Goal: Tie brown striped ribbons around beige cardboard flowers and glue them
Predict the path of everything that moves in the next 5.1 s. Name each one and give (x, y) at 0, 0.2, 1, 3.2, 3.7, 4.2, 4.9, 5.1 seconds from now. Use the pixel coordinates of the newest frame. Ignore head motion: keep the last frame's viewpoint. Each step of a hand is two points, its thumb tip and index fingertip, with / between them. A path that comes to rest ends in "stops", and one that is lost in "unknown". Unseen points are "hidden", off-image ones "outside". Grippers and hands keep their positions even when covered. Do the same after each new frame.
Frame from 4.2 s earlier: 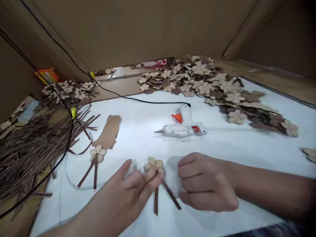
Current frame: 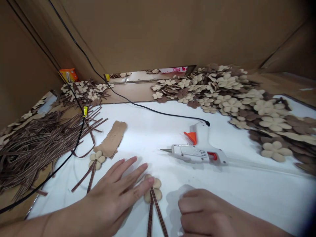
beige cardboard flower with brown striped ribbon: (153, 190) (151, 189) (150, 184) (154, 187) (154, 186) (153, 187) (149, 190) (152, 198)
left hand: (124, 195)/(153, 181) (120, 196)/(155, 189) (126, 202)/(157, 195) (122, 200)/(154, 192) (122, 201)/(156, 191) (123, 201)/(156, 191) (126, 200)/(145, 184) (130, 208)/(152, 195)

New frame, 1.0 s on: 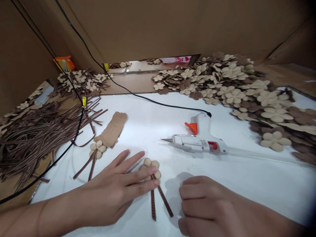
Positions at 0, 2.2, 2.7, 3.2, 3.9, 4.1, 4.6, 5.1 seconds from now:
beige cardboard flower with brown striped ribbon: (151, 171) (154, 174) (154, 174) (154, 174) (150, 176) (153, 184) (155, 181) (144, 176)
left hand: (127, 188)/(158, 181) (123, 186)/(155, 179) (123, 188)/(156, 177) (124, 187)/(156, 178) (127, 186)/(146, 171) (131, 193)/(153, 181) (128, 192)/(157, 173) (119, 188)/(145, 171)
right hand: (184, 219)/(189, 229) (175, 220)/(155, 220) (176, 226)/(156, 221) (193, 230)/(180, 231) (174, 197)/(150, 186) (172, 194)/(150, 184) (165, 189)/(149, 170) (184, 209)/(145, 164)

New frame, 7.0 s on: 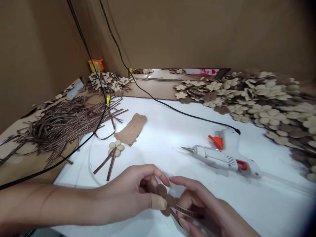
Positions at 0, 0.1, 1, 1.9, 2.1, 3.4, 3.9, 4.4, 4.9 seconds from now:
beige cardboard flower with brown striped ribbon: (165, 200) (164, 200) (160, 198) (162, 198) (163, 198) (156, 199) (158, 216) (161, 208) (161, 208)
left hand: (167, 206)/(169, 186) (167, 205)/(167, 184) (166, 196)/(163, 186) (169, 194)/(166, 186) (172, 193)/(169, 184) (170, 202)/(170, 183) (164, 221)/(176, 191) (167, 211)/(174, 187) (166, 209)/(171, 187)

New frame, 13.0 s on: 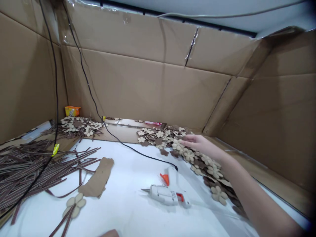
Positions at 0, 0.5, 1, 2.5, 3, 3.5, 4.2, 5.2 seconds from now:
plain beige cardboard flower: hidden (123, 219) (118, 227) (118, 227) (118, 227) (118, 227) (118, 227) hidden
plain beige cardboard flower: hidden (128, 236) outside outside outside outside outside hidden
right hand: (179, 143)/(180, 147) (128, 229)/(128, 228) (140, 200)/(122, 192) (171, 153)/(152, 151) unknown

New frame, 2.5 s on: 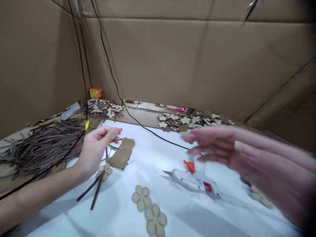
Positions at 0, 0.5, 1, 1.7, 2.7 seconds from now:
left hand: (118, 131)/(120, 137) (108, 137)/(110, 139) unknown

